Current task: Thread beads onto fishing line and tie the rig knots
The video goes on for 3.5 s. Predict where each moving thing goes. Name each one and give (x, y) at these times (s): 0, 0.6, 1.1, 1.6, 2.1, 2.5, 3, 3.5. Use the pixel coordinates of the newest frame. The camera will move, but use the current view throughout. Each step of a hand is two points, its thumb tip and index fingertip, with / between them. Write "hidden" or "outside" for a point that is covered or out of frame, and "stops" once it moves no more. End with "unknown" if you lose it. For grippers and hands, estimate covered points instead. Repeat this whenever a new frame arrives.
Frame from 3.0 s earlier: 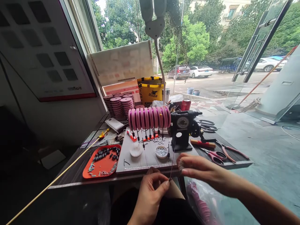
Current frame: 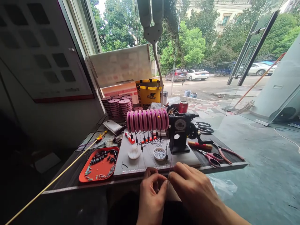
thin fishing line: (170, 172) (164, 175) (165, 173) (165, 172) (168, 171) (170, 172) stops
left hand: (169, 180)/(171, 187) (164, 173)/(163, 179) (163, 171)/(162, 174) (160, 175)/(167, 173) (166, 176)/(166, 179) (168, 179)/(165, 179) (170, 179)/(167, 179) (168, 178)/(170, 184)
right hand: (176, 176)/(174, 187) (159, 174)/(164, 179) (159, 165)/(162, 172) (161, 162)/(160, 168) (173, 161)/(171, 163) (182, 184)/(177, 186) (179, 193)/(172, 197) (171, 183)/(175, 196)

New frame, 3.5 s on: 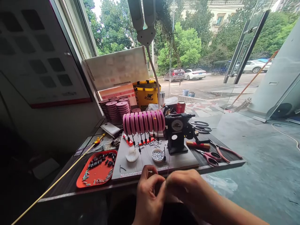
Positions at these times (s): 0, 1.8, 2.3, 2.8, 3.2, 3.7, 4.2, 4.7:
thin fishing line: (167, 174) (174, 175) (171, 173) (174, 173) (171, 175) (173, 177) (165, 176) (171, 177)
left hand: (165, 181)/(168, 187) (173, 182)/(171, 184) (172, 180)/(170, 185) (175, 180)/(170, 184) (173, 179)/(169, 183) (172, 182)/(173, 189) (160, 177)/(167, 176) (170, 181)/(171, 187)
right hand: (168, 187)/(172, 199) (180, 180)/(181, 184) (172, 178)/(172, 187) (178, 181)/(175, 186) (172, 179)/(170, 181) (179, 198)/(176, 205) (159, 169)/(162, 170) (176, 205)/(182, 221)

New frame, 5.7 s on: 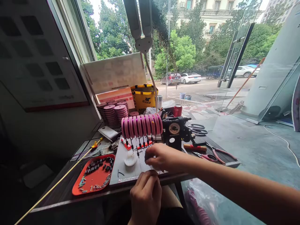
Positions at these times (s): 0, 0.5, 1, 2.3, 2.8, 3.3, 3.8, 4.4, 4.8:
thin fishing line: (159, 174) (163, 176) (167, 176) (164, 175) (162, 174) (162, 178) (168, 175) (167, 174) (170, 174)
left hand: (154, 178)/(161, 179) (165, 177)/(163, 183) (166, 179)/(164, 182) (160, 180)/(166, 185) (158, 182)/(166, 181) (166, 181)/(165, 187) (167, 182)/(164, 182) (166, 181)/(164, 178) (170, 182)/(165, 181)
right hand: (149, 162)/(150, 165) (165, 175)/(162, 177) (169, 185)/(173, 189) (152, 165)/(154, 166) (149, 166)/(151, 167) (165, 182)/(162, 184) (171, 189)/(173, 195) (182, 193)/(176, 199) (171, 189)/(169, 192)

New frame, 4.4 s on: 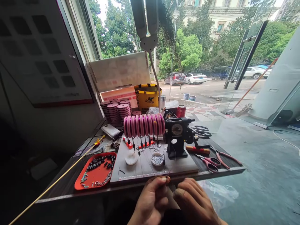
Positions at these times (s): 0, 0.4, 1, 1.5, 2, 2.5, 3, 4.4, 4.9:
thin fishing line: (168, 174) (171, 175) (173, 177) (171, 178) (170, 180) (171, 178) (174, 179) stops
left hand: (166, 181)/(164, 178) (171, 183)/(166, 182) (174, 185)/(170, 187) (170, 186)/(175, 192) (173, 190)/(175, 187) (171, 189)/(166, 188) (177, 189)/(173, 188) (177, 191)/(173, 189) (171, 189)/(175, 197)
right hand: (182, 195)/(176, 200) (171, 190)/(168, 193) (174, 194)/(172, 201) (181, 198)/(186, 208) (158, 171)/(162, 174) (178, 198)/(176, 200) (173, 194)/(170, 190) (176, 193)/(175, 197) (184, 207)/(186, 211)

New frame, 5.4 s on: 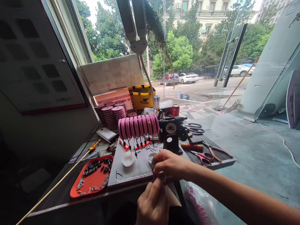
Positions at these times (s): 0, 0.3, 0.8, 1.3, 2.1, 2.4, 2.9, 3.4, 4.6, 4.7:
thin fishing line: (165, 180) (165, 180) (170, 181) (171, 183) (163, 183) (164, 182) (168, 182) (164, 189) (164, 184) (165, 184)
left hand: (167, 191)/(168, 186) (167, 189)/(163, 192) (170, 189)/(167, 189) (174, 191)/(171, 197) (159, 193)/(167, 186) (164, 191)/(162, 192) (169, 193)/(166, 194) (169, 190)/(168, 199) (164, 192)/(170, 187) (164, 192)/(170, 189)
right hand: (156, 172)/(157, 175) (171, 173)/(170, 176) (169, 196)/(166, 194) (177, 206)/(180, 217) (153, 177)/(154, 179) (170, 178)/(172, 183) (168, 197)/(167, 208) (163, 190)/(163, 195) (159, 175)/(160, 180) (158, 176)/(159, 180)

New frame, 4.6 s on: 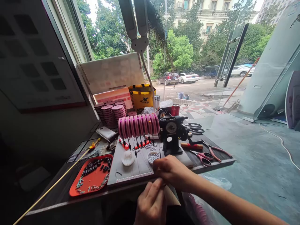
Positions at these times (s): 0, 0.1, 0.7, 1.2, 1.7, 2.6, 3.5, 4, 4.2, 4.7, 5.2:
thin fishing line: (164, 182) (165, 183) (159, 187) (167, 186) (159, 179) (177, 188) (171, 188) (165, 187) (160, 185) (158, 181) (164, 184)
left hand: (164, 191)/(170, 186) (164, 191)/(170, 188) (173, 190)/(167, 196) (165, 192)/(164, 192) (166, 180)/(168, 189) (176, 195)/(175, 193) (171, 191)/(172, 197) (168, 187)/(167, 197) (163, 185)/(163, 192) (158, 188)/(166, 183) (163, 193)/(160, 192)
right hand: (159, 174)/(160, 179) (158, 175)/(159, 179) (167, 191)/(163, 196) (172, 206)/(169, 211) (157, 177)/(164, 184) (180, 187)/(182, 194) (170, 196)/(175, 203) (162, 182)/(169, 195) (156, 182)/(161, 188) (152, 168)/(152, 175) (171, 194)/(169, 202)

